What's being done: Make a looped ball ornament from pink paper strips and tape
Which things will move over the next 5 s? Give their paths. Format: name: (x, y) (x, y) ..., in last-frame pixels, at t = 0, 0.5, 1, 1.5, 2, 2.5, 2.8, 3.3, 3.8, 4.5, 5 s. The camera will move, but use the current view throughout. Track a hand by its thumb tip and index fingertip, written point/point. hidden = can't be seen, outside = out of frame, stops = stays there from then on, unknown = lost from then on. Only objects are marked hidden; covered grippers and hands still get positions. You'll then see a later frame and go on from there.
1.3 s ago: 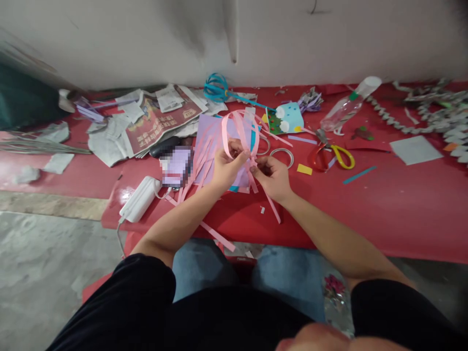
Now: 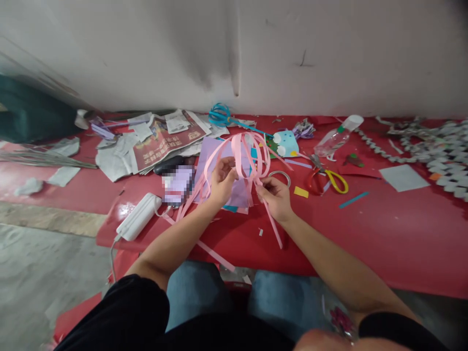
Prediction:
left hand: (239, 168)/(236, 163) (252, 180)/(249, 180) (233, 165)/(233, 164) (248, 177)/(247, 172) (247, 174)/(245, 173) (229, 159)/(226, 160) (218, 154)/(215, 156) (248, 174)/(245, 174) (246, 176)/(244, 174) (246, 179)/(247, 178) (235, 171)/(235, 171)

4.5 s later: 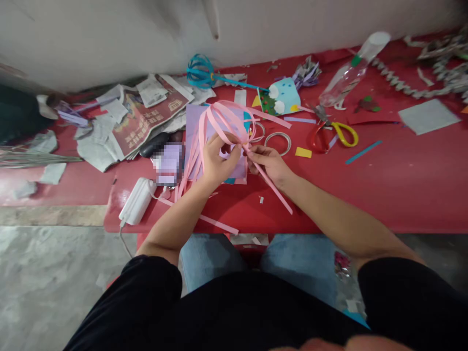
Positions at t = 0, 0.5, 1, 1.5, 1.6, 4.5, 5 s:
pink paper strip bundle: (233, 127) (238, 122) (245, 131) (239, 132) stops
white tape roll: (278, 143) (278, 143) (278, 143) (280, 142) (279, 141) (254, 142) (257, 142)
left hand: (237, 147)/(238, 145) (223, 138)/(223, 138) (226, 140)/(225, 148) (226, 146)/(226, 149) (227, 146)/(227, 146) unknown
right hand: (247, 153)/(250, 157) (249, 148)/(252, 154) (255, 146)/(260, 148) (282, 154)/(283, 150) (279, 153)/(280, 151) (273, 140)/(271, 128) (273, 138)/(274, 127)

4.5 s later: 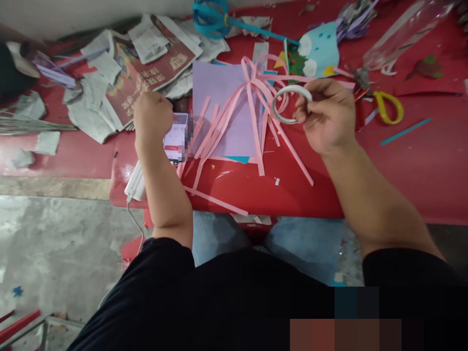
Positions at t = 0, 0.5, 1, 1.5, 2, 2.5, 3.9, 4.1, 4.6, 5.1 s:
white tape roll: (292, 104) (300, 103) (293, 115) (286, 122) (284, 100) (296, 106) (299, 107) (300, 107) (305, 105) (302, 118)
right hand: (307, 107)/(309, 89) (308, 104)/(312, 88) (297, 110)/(295, 100) (285, 120)/(279, 109) (282, 123)/(283, 109) (293, 117)/(283, 115) (269, 133)/(267, 133) (269, 133)/(266, 134) (271, 131)/(271, 133) (270, 132)/(275, 134)

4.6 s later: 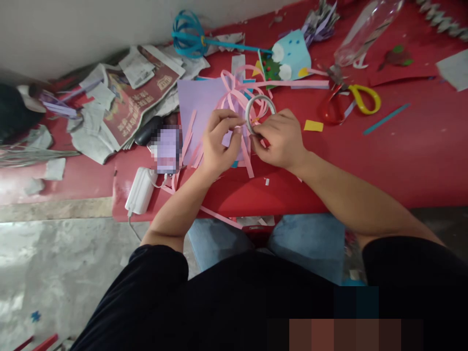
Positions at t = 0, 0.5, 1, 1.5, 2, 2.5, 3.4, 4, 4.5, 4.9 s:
white tape roll: (260, 114) (262, 124) (292, 98) (298, 105) stops
small piece of tape: hidden (246, 130) (204, 102) (243, 110) (263, 120) (265, 120) (264, 118) (261, 119) (264, 116) (265, 117)
left hand: (242, 129)/(246, 124) (248, 130)/(248, 135) (202, 102)/(205, 106) (233, 123)/(239, 112) (248, 146)/(261, 119) (252, 153)/(263, 119) (253, 154)/(263, 117) (249, 154)/(260, 119) (249, 152)/(261, 115) (251, 155)/(261, 117)
right hand: (251, 136)/(253, 137) (249, 137)/(257, 138) (270, 118)/(274, 122) (267, 115)/(273, 111) (263, 124)/(268, 119) (266, 124)/(274, 118) (266, 123)/(276, 119) (265, 119)/(270, 121) (266, 119)/(272, 119) (266, 121)/(273, 119)

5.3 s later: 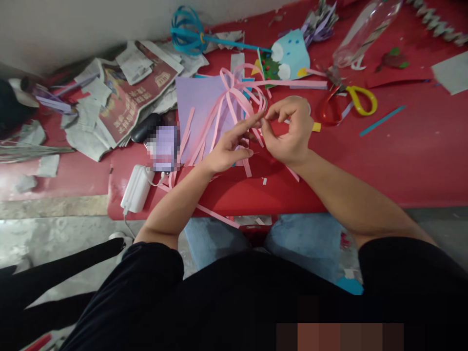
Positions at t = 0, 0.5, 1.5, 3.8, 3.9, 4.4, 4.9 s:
small piece of tape: (263, 116) (263, 117) (262, 117) hidden hidden (252, 124) (252, 131)
left hand: (251, 157)/(261, 115) (251, 155)/(261, 115) (251, 154)/(263, 115) (172, 107)/(170, 98) (187, 111)/(192, 99) (231, 143)/(251, 126) (235, 147)/(254, 133)
right hand: (265, 120)/(273, 122) (264, 120)/(273, 120) (265, 120)/(274, 123) (266, 122)/(267, 117) (265, 125)/(265, 120) (257, 129)/(260, 122) (258, 136)/(255, 131)

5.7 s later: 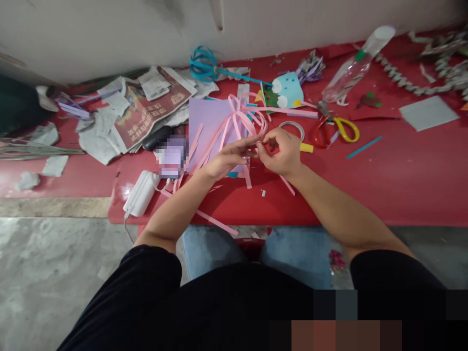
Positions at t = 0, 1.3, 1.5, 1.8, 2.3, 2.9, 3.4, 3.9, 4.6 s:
small piece of tape: (260, 140) (251, 151) (251, 151) (251, 151) (254, 147) (255, 148) (257, 145) (263, 139) (264, 139)
left hand: (245, 163)/(261, 138) (234, 150)/(254, 151) (235, 149)/(253, 152) (237, 149)/(254, 154) (238, 148)/(257, 151) (244, 155)/(259, 153) (243, 150)/(260, 149) (254, 168)/(267, 140) (255, 172)/(267, 142)
right hand: (261, 146)/(266, 144) (261, 155)/(254, 154) (259, 156)/(254, 156) (258, 158)/(254, 157) (261, 156)/(257, 153) (259, 155)/(257, 153) (260, 152)/(259, 152) (263, 144)/(266, 146) (263, 141)/(266, 147)

